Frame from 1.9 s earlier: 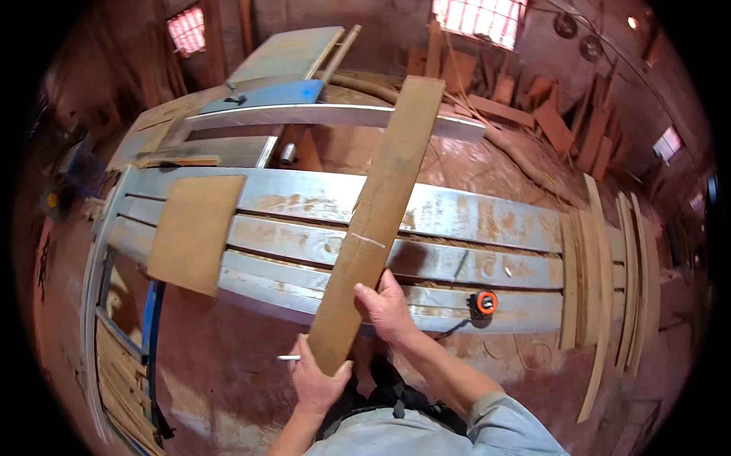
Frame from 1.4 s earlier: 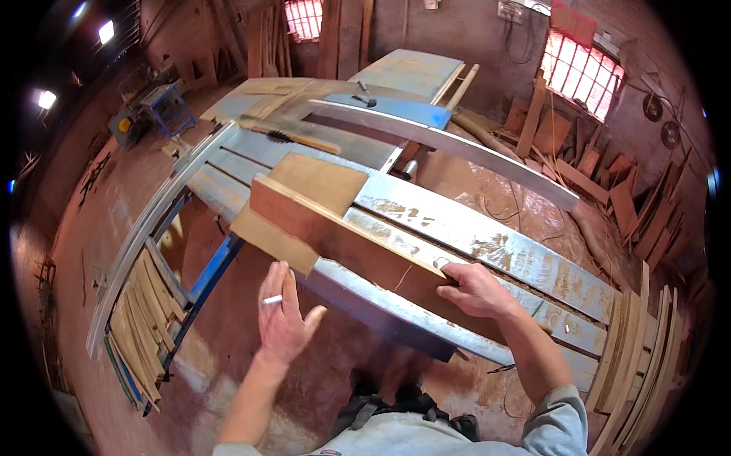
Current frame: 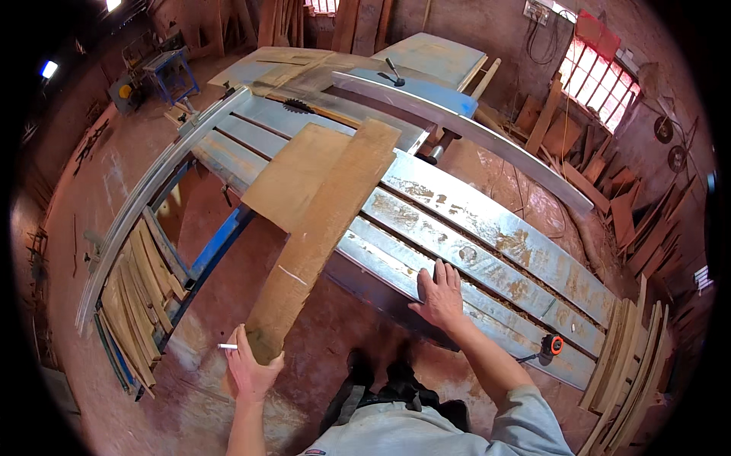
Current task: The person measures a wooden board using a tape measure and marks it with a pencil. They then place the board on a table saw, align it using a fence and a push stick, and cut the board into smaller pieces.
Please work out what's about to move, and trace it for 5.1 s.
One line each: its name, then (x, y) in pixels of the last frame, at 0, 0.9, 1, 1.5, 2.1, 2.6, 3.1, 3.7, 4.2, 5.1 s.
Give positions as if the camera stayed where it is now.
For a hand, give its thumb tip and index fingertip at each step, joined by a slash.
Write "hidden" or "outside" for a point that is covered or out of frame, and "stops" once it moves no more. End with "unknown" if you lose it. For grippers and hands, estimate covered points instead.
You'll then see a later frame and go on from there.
long narrow wooden plank with chalk line: (323, 225) (316, 232) (314, 230) (277, 191) (252, 150) (252, 135) (252, 128) (252, 128) (252, 128) (272, 114)
square wooden panel: (295, 177) (295, 177) (295, 177) (295, 177) (295, 177) (295, 177) (331, 186) (365, 180) (434, 228) (449, 192)
blue rip fence with aluminium rail: (451, 116) (451, 116) (451, 116) (451, 116) (451, 116) (451, 116) (451, 116) (451, 116) (451, 116) (368, 72)
metal sliding saw table with crosscut fence: (411, 234) (410, 226) (410, 225) (404, 230) (399, 223) (395, 229) (339, 202) stops
left hand: (276, 355)/(240, 324) (284, 371)/(239, 342) (281, 369)/(238, 339) (246, 314)/(209, 280) (222, 223)/(203, 193) (232, 182)/(220, 159) (245, 210)/(244, 192) (288, 213)/(290, 203) (238, 169)/(236, 154) (281, 100)/(284, 86)
right hand: (413, 306)/(424, 273) (415, 306)/(426, 276) (415, 306)/(426, 276) (423, 316)/(433, 285) (439, 334)/(451, 302) (437, 319)/(461, 292) (367, 272)/(379, 277) (420, 252)/(411, 255) (513, 286)/(508, 303) (391, 78)/(405, 89)

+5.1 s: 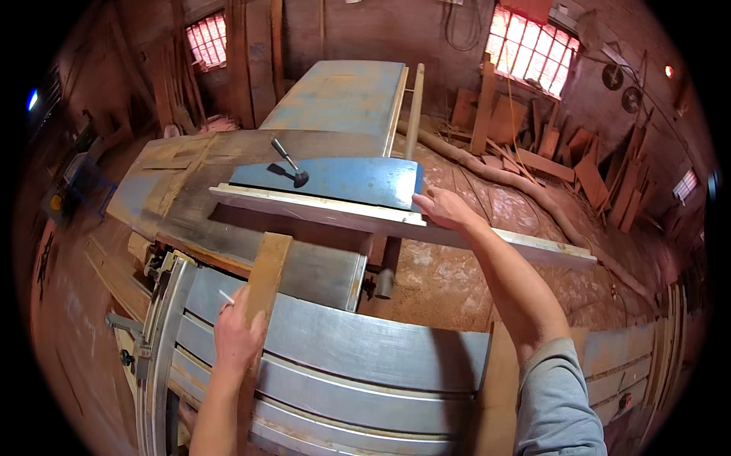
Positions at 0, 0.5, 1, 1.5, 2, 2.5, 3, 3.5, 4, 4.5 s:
long narrow wooden plank with chalk line: (252, 331) (249, 321) (249, 321) (249, 321) (249, 321) (249, 321) (249, 321) (265, 368) (273, 362) (271, 369)
blue rip fence with aluminium rail: (383, 205) (369, 221) (357, 216) (372, 165) (440, 122) (485, 174) stops
metal sliding saw table with crosscut fence: (423, 393) (423, 393) (423, 393) (423, 393) (423, 393) (423, 393) (423, 393) (397, 368) (373, 361) (381, 370)
left hand: (259, 315)/(249, 286) (270, 215)/(268, 191) (258, 194)/(257, 182) (412, 155)/(418, 147) (500, 198)/(498, 198) (453, 314)/(471, 297) (272, 436)/(236, 412) (278, 436)/(238, 419) (280, 431)/(243, 415) (276, 433)/(236, 415)
right hand: (415, 197)/(430, 203) (401, 186)/(420, 201) (406, 185)/(418, 204) (426, 202)/(416, 211) (481, 225)/(482, 228) (449, 330)/(456, 321) (377, 425)/(388, 399) (405, 421)/(409, 390) (419, 411)/(420, 382) (422, 409)/(424, 382)

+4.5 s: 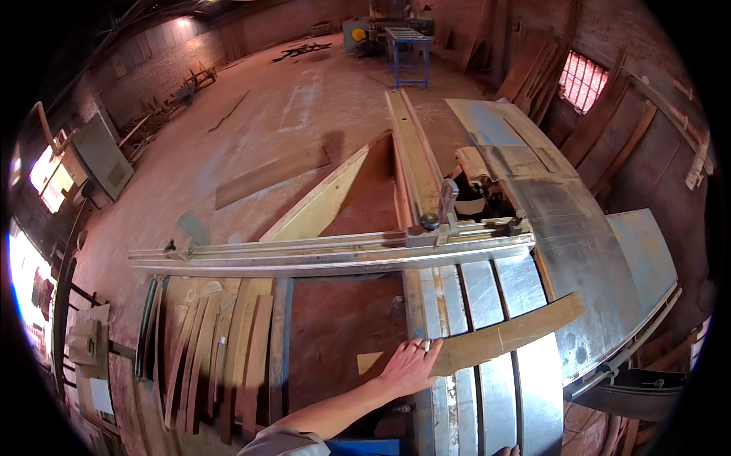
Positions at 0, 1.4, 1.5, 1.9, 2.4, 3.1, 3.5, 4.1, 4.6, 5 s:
long narrow wooden plank with chalk line: (485, 344) (524, 283) (525, 282) (524, 282) (523, 283) (522, 279) stops
metal sliding saw table with crosscut fence: (497, 416) (498, 416) (498, 416) (501, 411) (499, 411) (504, 399) (503, 401) (502, 406) (505, 400) (505, 400)
left hand: (436, 376)/(437, 338) (494, 299)/(500, 267) (495, 297)/(500, 266) (494, 297)/(499, 265) (493, 296)/(497, 265) (486, 295)/(491, 264) (486, 292)/(491, 266) (451, 302)/(446, 278) (444, 302)/(433, 279) (444, 303)/(435, 280)
right hand: outside/(509, 448) outside outside outside outside outside outside outside stops

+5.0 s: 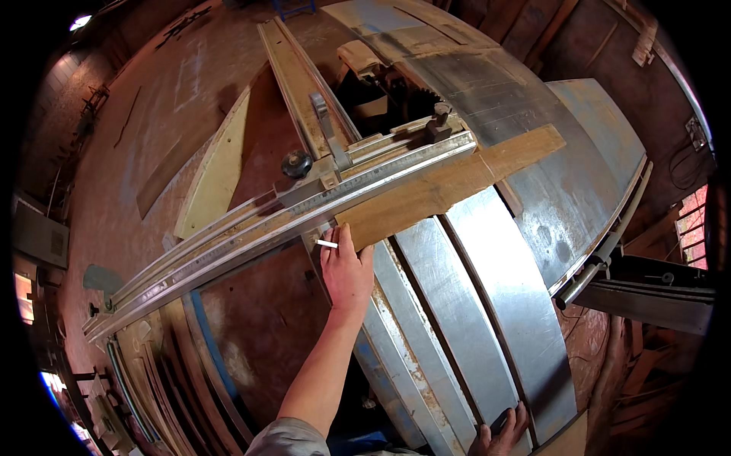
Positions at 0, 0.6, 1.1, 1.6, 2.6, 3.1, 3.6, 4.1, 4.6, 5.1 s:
long narrow wooden plank with chalk line: (463, 179) (468, 179) (458, 174) (459, 173) (451, 165) (448, 162) (451, 163) (458, 171) (462, 171) (469, 168)
left hand: (368, 248)/(344, 225) (369, 248)/(347, 226) (351, 246)/(332, 228) (340, 250)/(325, 233) (335, 244)/(318, 228) (333, 243)/(316, 227) (334, 245)/(318, 229) (347, 247)/(331, 231) (361, 249)/(339, 227) (392, 223)/(384, 158)
right hand: (483, 428)/(511, 408) (481, 430)/(510, 410) (467, 299)/(488, 274) (424, 226)/(445, 202) (419, 222)/(439, 197) (416, 221)/(437, 199) (420, 221)/(441, 200) (425, 222)/(441, 199) stops

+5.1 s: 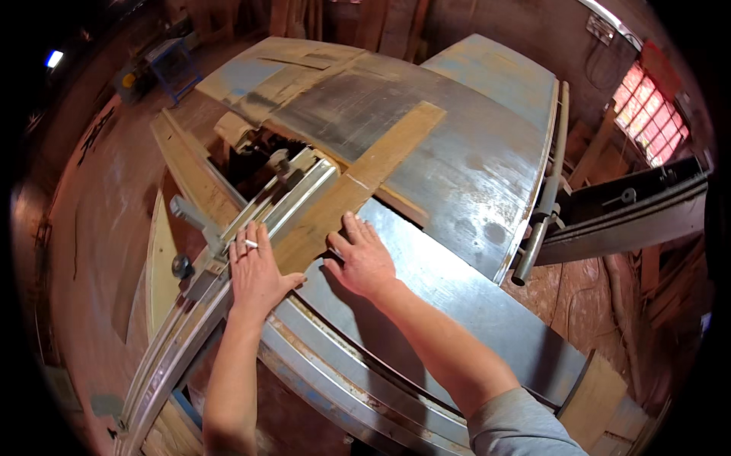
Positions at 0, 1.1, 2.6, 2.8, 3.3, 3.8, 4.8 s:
long narrow wooden plank with chalk line: (346, 194) (341, 199) (333, 250) (324, 239) (342, 201) stops
metal sliding saw table with crosscut fence: (428, 348) (428, 348) (428, 348) (428, 348) (428, 348) (428, 348) (409, 353)
left hand: (296, 279)/(259, 225) (298, 271)/(260, 220) (306, 267)/(273, 222) (311, 261)/(264, 213) (304, 273)/(263, 222) stops
right hand: (329, 262)/(335, 235) (349, 296)/(354, 265) (406, 454)/(407, 446) (402, 454)/(404, 444) outside (328, 237)/(334, 264) (324, 236)/(334, 250)

